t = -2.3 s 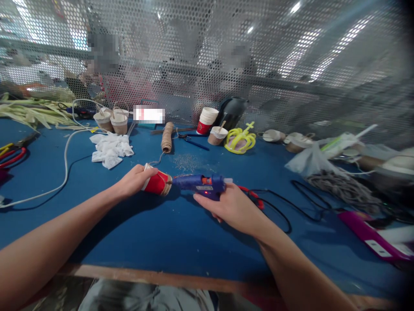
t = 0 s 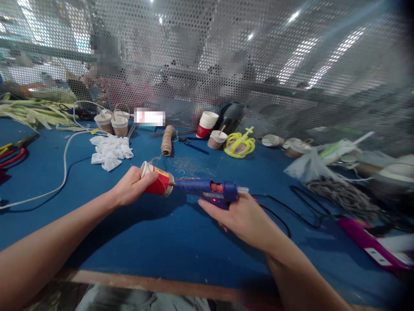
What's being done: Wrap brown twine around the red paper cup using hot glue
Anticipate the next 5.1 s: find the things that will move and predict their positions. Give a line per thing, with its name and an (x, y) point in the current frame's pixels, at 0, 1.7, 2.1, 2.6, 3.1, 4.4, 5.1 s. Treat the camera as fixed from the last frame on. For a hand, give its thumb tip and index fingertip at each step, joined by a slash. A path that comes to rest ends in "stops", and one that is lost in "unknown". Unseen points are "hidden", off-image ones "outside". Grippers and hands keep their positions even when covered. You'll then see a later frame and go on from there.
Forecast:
red paper cup: (159, 181) (160, 182) (164, 186) (160, 182) (159, 180) (161, 183) (163, 193)
blue hot glue gun: (213, 190) (216, 191) (217, 185) (216, 191) (213, 193) (206, 160) (207, 164)
brown twine strand: (158, 158) (158, 158) (158, 158) (158, 158) (158, 158) (158, 158) (161, 170)
left hand: (158, 172)/(147, 188) (160, 176)/(147, 191) (161, 182)/(146, 196) (158, 173)/(145, 188) (157, 170)/(150, 186) (158, 171)/(148, 188) (162, 171)/(155, 195)
right hand: (201, 201)/(216, 221) (203, 198)/(206, 207) (204, 194)/(217, 211) (202, 201)/(219, 219) (201, 204)/(204, 214) (204, 162)/(208, 170) (165, 181)/(168, 183)

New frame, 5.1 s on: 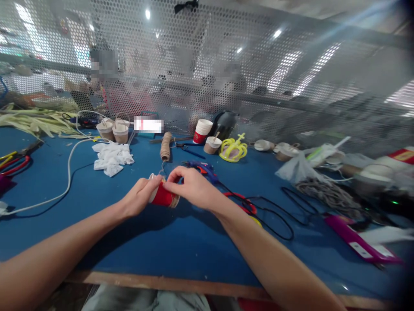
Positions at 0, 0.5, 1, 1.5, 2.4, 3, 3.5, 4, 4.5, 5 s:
red paper cup: (164, 195) (167, 196) (167, 197) (167, 198) (168, 199) (165, 196) (164, 194) (161, 189) (164, 184) (160, 186)
brown twine strand: (162, 174) (177, 173) (177, 174) (180, 173) (178, 173) (173, 172) (172, 172) (171, 168) (166, 167) (166, 167)
left hand: (163, 175)/(157, 198) (162, 174)/(161, 197) (164, 178)/(161, 201) (167, 179)/(161, 200) (166, 185)/(153, 207) (156, 183)/(153, 206) (153, 181)/(154, 201) (153, 170)/(157, 181) (164, 187)/(169, 192) (166, 175)/(167, 181)
right hand: (166, 184)/(169, 187) (179, 178)/(175, 175) (179, 181)/(175, 179) (182, 179)/(178, 177) (180, 185)/(174, 182) (188, 185)/(169, 177) (183, 188)/(167, 175) (179, 183)/(167, 173) (178, 183)/(182, 187) (176, 193)/(181, 196)

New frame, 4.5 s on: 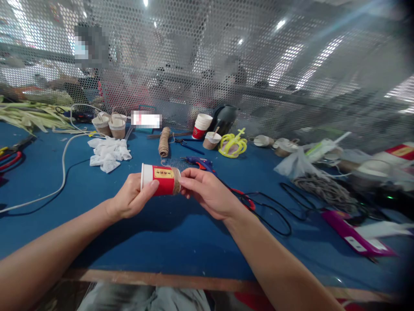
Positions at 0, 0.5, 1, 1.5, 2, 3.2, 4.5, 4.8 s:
red paper cup: (162, 180) (157, 182) (169, 195) (166, 193) (164, 190) (157, 187) stops
blue hot glue gun: (202, 164) (202, 164) (202, 164) (203, 158) (204, 155) (199, 190) (204, 192) (207, 190)
left hand: (162, 184)/(167, 188) (164, 171)/(166, 177) (171, 199)/(164, 206) (170, 183)/(162, 196) (166, 179)/(162, 193) (161, 175)/(160, 187) (161, 175)/(158, 188) unknown
right hand: (177, 179)/(180, 184) (174, 189)/(179, 192) (179, 173)/(165, 179) (188, 164)/(185, 160) (207, 167)/(208, 159) (192, 199)/(194, 205) (198, 199)/(192, 202) (198, 198)/(198, 205)

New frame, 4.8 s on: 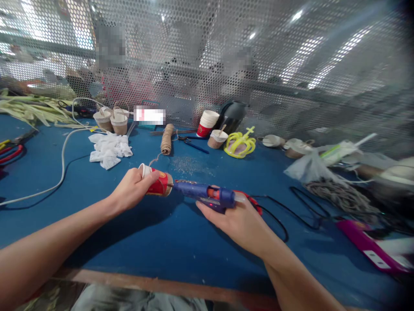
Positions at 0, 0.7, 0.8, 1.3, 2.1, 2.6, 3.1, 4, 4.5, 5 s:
blue hot glue gun: (210, 194) (214, 193) (214, 194) (215, 192) (216, 193) (212, 198) (216, 195) (220, 154) (214, 161) (207, 167)
brown twine strand: (157, 159) (157, 159) (157, 159) (157, 159) (157, 159) (157, 159) (157, 159) (157, 159) (157, 159) (172, 166)
right hand: (200, 201)/(200, 208) (202, 200)/(200, 207) (202, 200)/(201, 207) (204, 199)/(202, 207) (205, 199)/(202, 208) (202, 204)/(197, 207) (206, 204)/(196, 204) (210, 162)/(212, 169) (189, 160)/(190, 164) (167, 157)/(166, 161)

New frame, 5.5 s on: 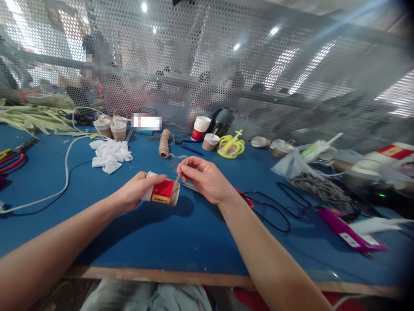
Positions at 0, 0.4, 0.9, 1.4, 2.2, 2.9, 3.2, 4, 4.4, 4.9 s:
red paper cup: (164, 191) (165, 192) (166, 191) (168, 191) (157, 180) (159, 179) (160, 178) (158, 180) (165, 188) (166, 196)
brown twine strand: (178, 174) (179, 175) (177, 175) (177, 171) (165, 163) (165, 163) (165, 163) (165, 163) (165, 163) (161, 168)
left hand: (170, 177)/(168, 186) (171, 180)/(167, 190) (172, 181)/(166, 193) (172, 187)/(165, 198) (160, 166)/(161, 174) (163, 171)/(164, 181) (165, 173)/(166, 182) (162, 162)/(166, 173) (171, 179)/(166, 185) (173, 186)/(163, 192)
right hand: (180, 167)/(180, 167) (179, 168)/(179, 170) (176, 172)/(177, 173) (175, 175)/(176, 177) (169, 179)/(172, 179) (170, 180)/(176, 182) (171, 180)/(177, 182) (171, 185)/(178, 185) (180, 174)/(179, 179) (165, 168)/(156, 171)

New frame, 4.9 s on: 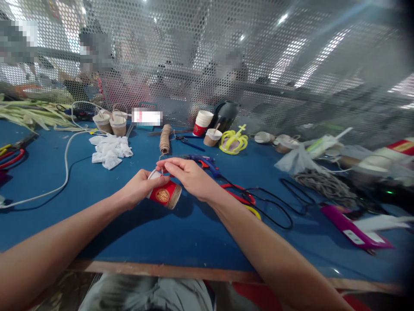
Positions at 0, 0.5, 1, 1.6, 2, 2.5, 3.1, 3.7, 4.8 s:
red paper cup: (166, 193) (160, 181) (159, 182) (158, 182) (158, 182) (159, 182) (159, 182) (158, 182) (162, 181)
blue hot glue gun: (204, 162) (204, 161) (213, 162) (200, 181) (198, 186) (197, 189) (196, 190) (198, 186) (206, 180)
left hand: (173, 182)/(163, 188) (165, 171)/(158, 182) (163, 169)/(155, 181) (163, 167)/(159, 179) (164, 168)/(160, 179) (163, 168)/(159, 180) (164, 169)/(160, 180) stops
right hand: (164, 164)/(156, 167) (205, 156)/(204, 155) (203, 175)/(204, 175) (193, 190)/(195, 196) (193, 194)/(193, 196) (193, 194)/(192, 196) (194, 196)/(192, 199) (194, 193)/(198, 199) (197, 188)/(199, 194)

